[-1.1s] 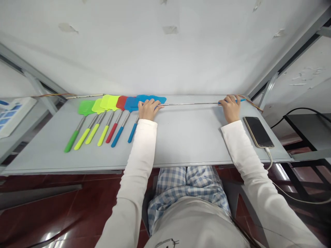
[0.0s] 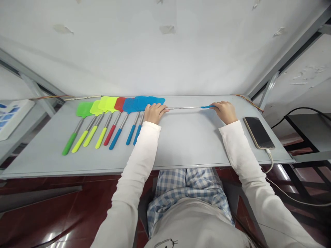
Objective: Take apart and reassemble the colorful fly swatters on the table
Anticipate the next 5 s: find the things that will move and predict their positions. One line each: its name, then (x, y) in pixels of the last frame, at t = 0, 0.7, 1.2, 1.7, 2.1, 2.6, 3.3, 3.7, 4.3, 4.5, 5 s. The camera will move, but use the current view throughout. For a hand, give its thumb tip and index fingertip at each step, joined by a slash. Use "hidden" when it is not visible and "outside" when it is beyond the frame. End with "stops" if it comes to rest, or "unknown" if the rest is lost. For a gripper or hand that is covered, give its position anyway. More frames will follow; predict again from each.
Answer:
blue telescopic fly swatter: (189, 108) (186, 112) (189, 110) (192, 107) (194, 109) (198, 105) (197, 103) (196, 104) (190, 106) stops
left hand: (168, 109)/(167, 109) (184, 114)/(182, 113) (181, 112)/(180, 112) (171, 109)/(171, 107) (184, 112)/(181, 112) (172, 107)/(169, 111) (161, 104)/(158, 111) (151, 103)/(150, 111) (141, 105)/(142, 112) (143, 104)/(144, 110) (149, 103)/(150, 110)
right hand: (210, 106)/(210, 107) (196, 111)/(191, 110) (197, 109)/(195, 109) (201, 108)/(199, 108) (192, 110)/(192, 110) (208, 102)/(208, 106) (219, 99)/(218, 103) (220, 101)/(219, 103) (261, 90)/(256, 93) (260, 92)/(251, 92) (230, 93)/(232, 90)

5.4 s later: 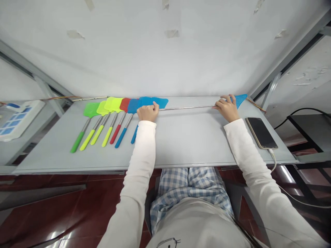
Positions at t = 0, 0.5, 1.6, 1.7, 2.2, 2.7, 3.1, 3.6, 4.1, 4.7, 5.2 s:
blue telescopic fly swatter: (190, 107) (191, 110) (190, 112) (192, 112) (187, 109) (189, 112) (188, 115) (199, 111) (199, 108) (204, 115) (224, 114)
left hand: (154, 104)/(155, 111) (160, 105)/(161, 111) (172, 107)/(172, 114) (172, 107)/(172, 115) (167, 105)/(167, 113) (172, 108)/(173, 114) (180, 109)/(179, 117) (172, 107)/(170, 114) (174, 110)/(175, 118) (202, 131)/(201, 138) (163, 123)/(157, 119)
right hand: (213, 106)/(214, 108) (205, 109)/(204, 111) (201, 112)/(199, 111) (202, 111)/(200, 112) (202, 107)/(206, 96) (213, 102)/(213, 104) (204, 105)/(204, 109) (216, 102)/(216, 104) (238, 94)/(239, 93) (204, 113)/(202, 123) (224, 119)/(225, 119)

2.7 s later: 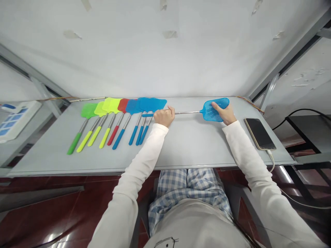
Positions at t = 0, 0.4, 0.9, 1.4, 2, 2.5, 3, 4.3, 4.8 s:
blue telescopic fly swatter: (187, 112) (186, 116) (198, 112) (197, 108) (202, 114) (222, 113) (229, 115) hidden (230, 118)
blue telescopic fly swatter: (151, 119) (151, 119) (151, 119) (151, 119) (151, 119) (151, 119) (153, 119) (192, 108) (196, 109)
left hand: (171, 108)/(171, 115) (179, 109)/(177, 118) (171, 108)/(168, 115) (173, 111)/(174, 119) (200, 132)/(200, 139) (161, 124)/(155, 120) (152, 123)/(150, 120) (171, 113)/(168, 113) (174, 115)/(170, 115)
right hand: (211, 103)/(211, 105) (202, 106)/(202, 109) (215, 102)/(215, 104) (237, 94)/(237, 94) (203, 114)/(201, 123) (223, 119)/(224, 119) (229, 121)/(233, 119) (209, 105)/(207, 106) (200, 109)/(201, 110)

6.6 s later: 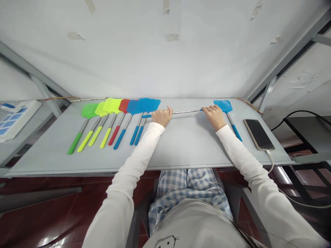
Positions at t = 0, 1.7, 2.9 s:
blue telescopic fly swatter: (188, 112) (195, 111) (184, 105)
left hand: (169, 109)/(167, 113) (170, 107)/(168, 114) (143, 103)/(143, 110)
right hand: (204, 111)/(201, 111) (189, 112)/(189, 113) (208, 104)/(208, 104)

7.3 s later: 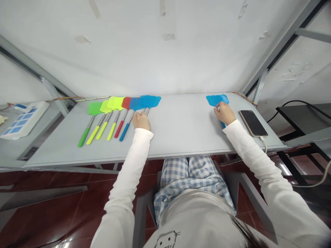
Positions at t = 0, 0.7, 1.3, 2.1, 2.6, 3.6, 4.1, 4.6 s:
blue telescopic fly swatter: (146, 115) (184, 105) (188, 98) (188, 98) (187, 99) (183, 106) (186, 97) (190, 100)
left hand: (147, 119)/(145, 115) (179, 108)/(180, 106) (170, 102)/(169, 101) (163, 102)/(162, 102) (160, 102)/(160, 104) (184, 105)/(182, 106) (162, 98)/(162, 102) (159, 99)/(159, 106)
right hand: (215, 109)/(216, 107) (189, 105)/(187, 105) (203, 95)/(203, 97) (208, 95)/(206, 97) (217, 94)/(212, 96) (185, 105)/(184, 106) (203, 95)/(201, 96) (197, 98)/(196, 100)

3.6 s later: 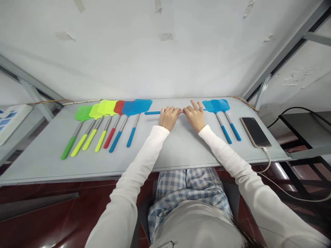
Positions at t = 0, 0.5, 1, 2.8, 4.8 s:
blue telescopic fly swatter: (181, 112) (184, 103) (189, 105) (185, 110) (176, 112)
left hand: (182, 112)/(180, 112) (158, 104)/(158, 107) (155, 104)/(155, 112) (151, 106)/(154, 113) (169, 107)/(170, 114)
right hand: (184, 111)/(182, 112) (203, 101)/(201, 101) (196, 104)/(195, 105) (226, 97)/(219, 92) (193, 106)/(196, 105)

